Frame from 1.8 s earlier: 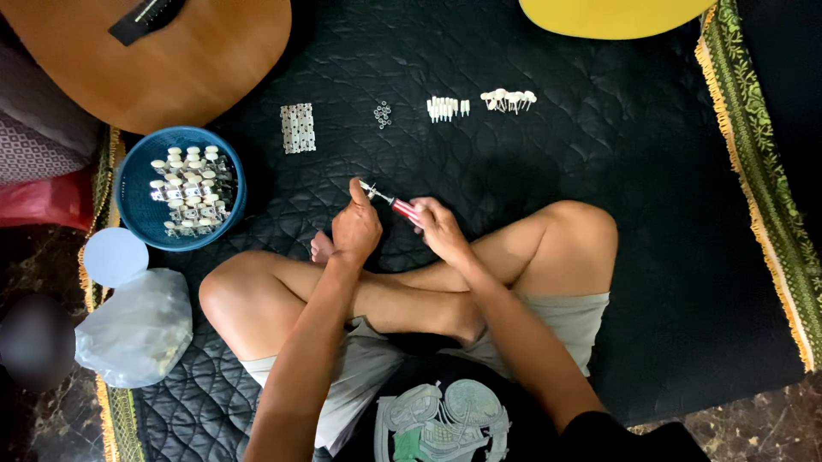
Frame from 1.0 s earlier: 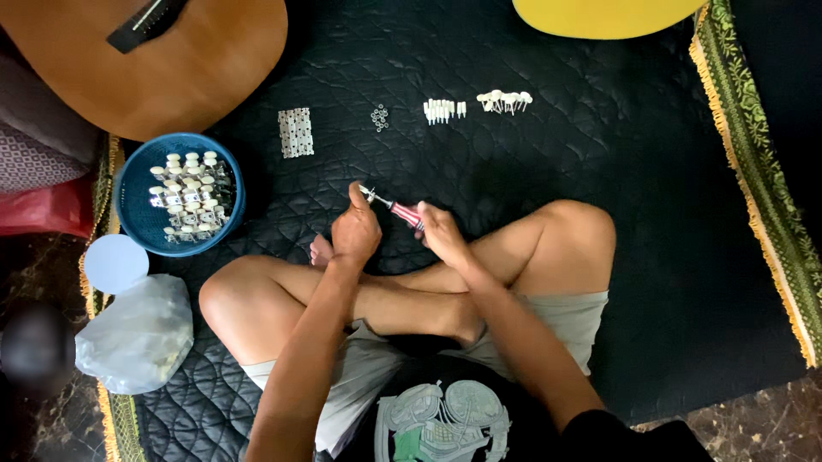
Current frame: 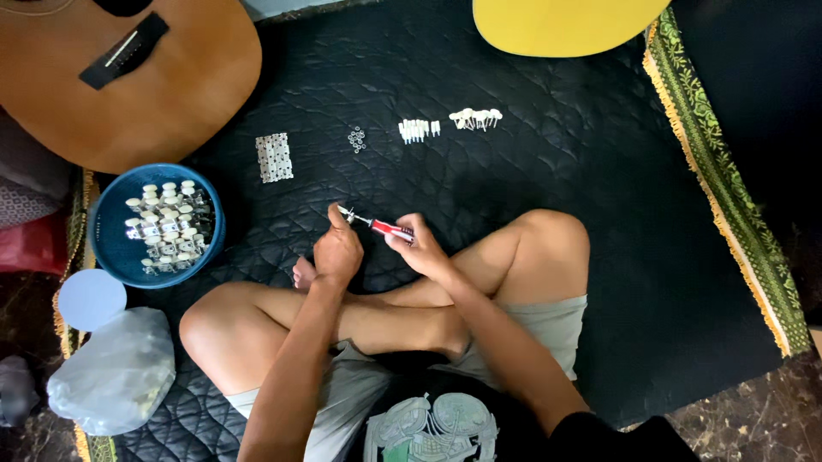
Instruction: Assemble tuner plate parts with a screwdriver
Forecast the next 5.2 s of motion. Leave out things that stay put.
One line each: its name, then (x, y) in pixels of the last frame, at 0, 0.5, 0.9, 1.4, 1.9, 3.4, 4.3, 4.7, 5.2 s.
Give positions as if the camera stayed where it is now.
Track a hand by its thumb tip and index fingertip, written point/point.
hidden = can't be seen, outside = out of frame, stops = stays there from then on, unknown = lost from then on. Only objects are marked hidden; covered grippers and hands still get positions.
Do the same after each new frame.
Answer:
flag-patterned screwdriver: (384, 227) (386, 229) (388, 232) (416, 212) stops
left hand: (348, 233)/(331, 207) (349, 236)/(330, 205) (350, 233)/(335, 206) (340, 215)/(340, 202) (347, 202)/(354, 201) (348, 214)/(358, 203) (335, 213)/(348, 209) stops
right hand: (388, 239)/(399, 222) (393, 234)/(393, 229) (400, 220)/(394, 248) (436, 189)/(438, 190) (483, 127)/(478, 107) (357, 209)/(349, 206) (349, 217)/(343, 216) (355, 214)/(351, 212) (398, 173)/(393, 175)

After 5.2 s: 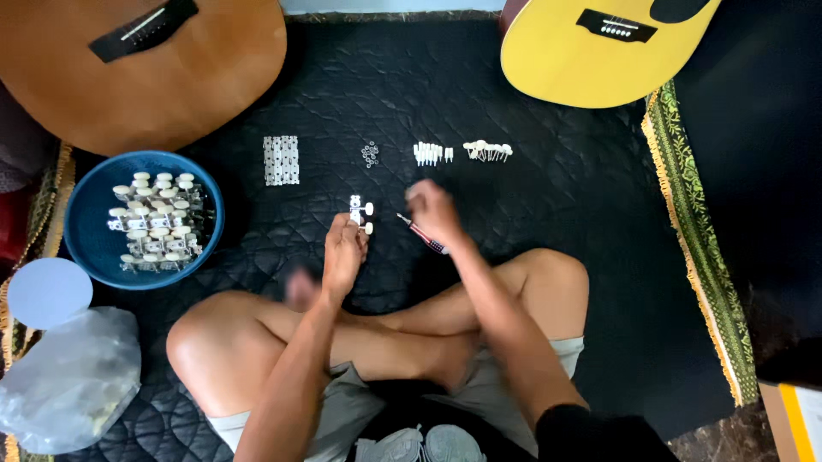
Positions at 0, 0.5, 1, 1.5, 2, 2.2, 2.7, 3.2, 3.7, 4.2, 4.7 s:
tuning key with white knob: (369, 228) (379, 211) (382, 214) (376, 220) hidden hidden hidden hidden hidden hidden hidden
white tuner post: (451, 154) (451, 153) (423, 191) (398, 217) hidden hidden hidden hidden hidden hidden hidden
left hand: (351, 225)/(364, 223) (368, 219)/(369, 206) (372, 223)/(374, 207) (365, 227)/(371, 211) (357, 227)/(371, 222) (359, 229)/(371, 224) (352, 231)/(366, 222) (351, 234)/(364, 225) (349, 242)/(361, 231) (352, 234)/(367, 228) (354, 239)/(368, 231)
right hand: (415, 195)/(409, 195) (451, 160)/(449, 145) (423, 194)/(428, 193) (400, 228)/(398, 226) (374, 225)/(372, 243) (370, 227)/(385, 241) (371, 230)/(372, 248) (365, 234)/(374, 246) (361, 239)/(372, 252) (375, 231)/(373, 243) (373, 238)/(374, 248)

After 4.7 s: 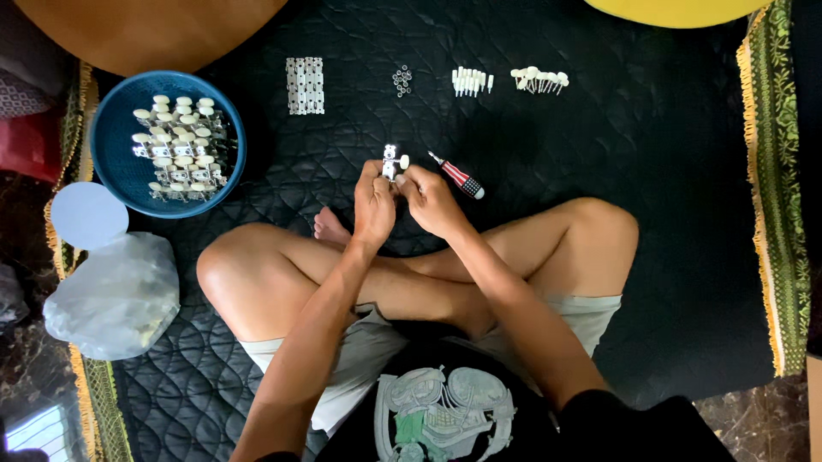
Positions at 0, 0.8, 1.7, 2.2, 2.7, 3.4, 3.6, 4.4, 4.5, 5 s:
metal tuner plate: (389, 167) (386, 166) (397, 163) (403, 170) (401, 169) (399, 169) (397, 169) (377, 147) (377, 144) (372, 141)
tuning key with white knob: hidden hidden (412, 172) (418, 174) (418, 173) (414, 172) (411, 170) (392, 149) (393, 144) (386, 142)
small metal gear: hidden hidden hidden hidden hidden hidden hidden (408, 94) (407, 94) (400, 126)
left hand: (379, 178)/(394, 171) (378, 179)/(392, 170) (402, 178)/(405, 158) (409, 182)/(411, 162) (407, 180)/(408, 162) (407, 182)/(402, 166) (407, 180)/(405, 167) (381, 157)/(372, 143) stops
right hand: (399, 179)/(400, 189) (404, 179)/(400, 187) (414, 168)/(408, 160) (409, 168)/(406, 165) (405, 166)/(403, 163) (405, 171)/(404, 160) (405, 171)/(399, 161) (410, 91)/(410, 85) (409, 92)/(409, 88) (399, 124)/(396, 120)

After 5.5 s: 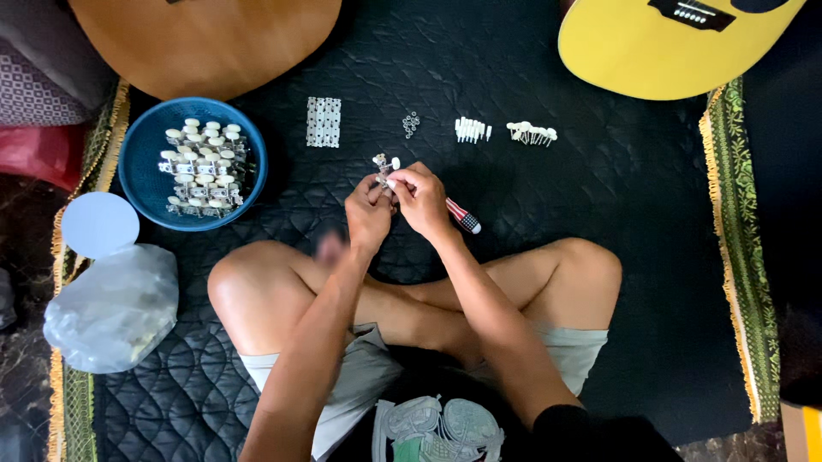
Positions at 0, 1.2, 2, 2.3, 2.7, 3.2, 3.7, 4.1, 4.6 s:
flag-patterned screwdriver: (457, 212) (457, 212) (457, 212) (457, 212) (457, 212) (451, 206) (419, 192) stops
right hand: (389, 181)/(388, 179) (388, 180)/(387, 178) (388, 181)/(390, 178) (389, 182)/(390, 177) (391, 183)/(389, 178) (452, 219)/(460, 204) (429, 204)/(421, 187) (426, 204)/(418, 188) (422, 204)/(416, 189)

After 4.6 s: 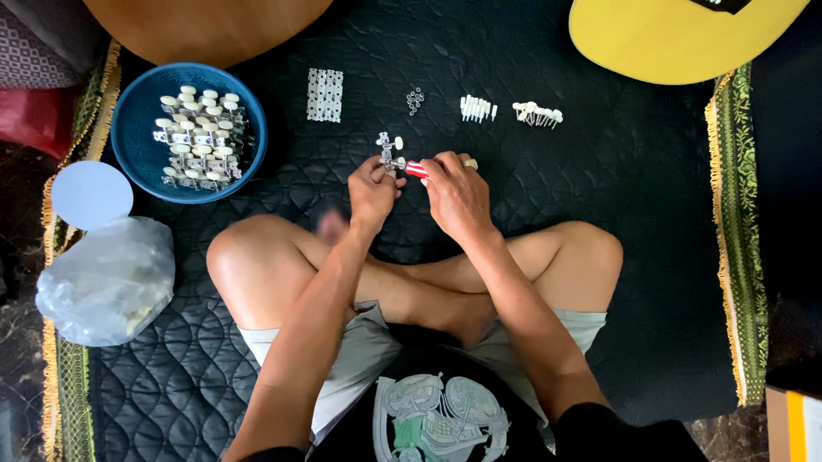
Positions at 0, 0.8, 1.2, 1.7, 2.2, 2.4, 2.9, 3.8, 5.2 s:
flag-patterned screwdriver: (421, 169) (435, 192) (432, 196) (433, 195) (435, 195) (439, 195) (439, 194) (437, 193) (432, 194)
metal tuner plate: (387, 157) (408, 161) (407, 162) (408, 163) (410, 165) (409, 165) (407, 165) stops
right hand: (428, 183)/(423, 167) (439, 205)/(449, 187) (433, 208)/(438, 198) (446, 194)/(435, 194) (444, 194)/(435, 192) (432, 207)/(433, 189) (434, 207)/(444, 186) (453, 188)/(439, 199) (434, 206)/(441, 192)

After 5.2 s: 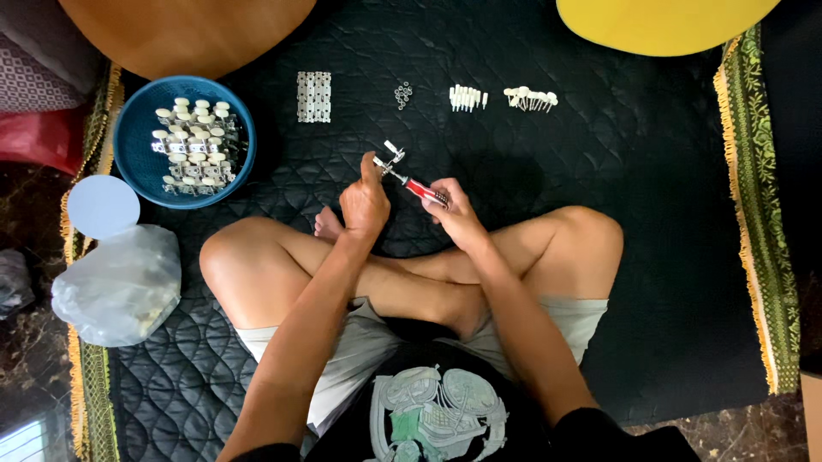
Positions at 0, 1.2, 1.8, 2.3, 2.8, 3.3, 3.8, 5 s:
right hand: (423, 201)/(430, 187) (437, 189)/(426, 187) (432, 187)/(422, 191) (420, 198)/(426, 191) (432, 188)/(426, 184) (428, 193)/(426, 190) (419, 197)/(429, 185) (431, 189)/(419, 202)

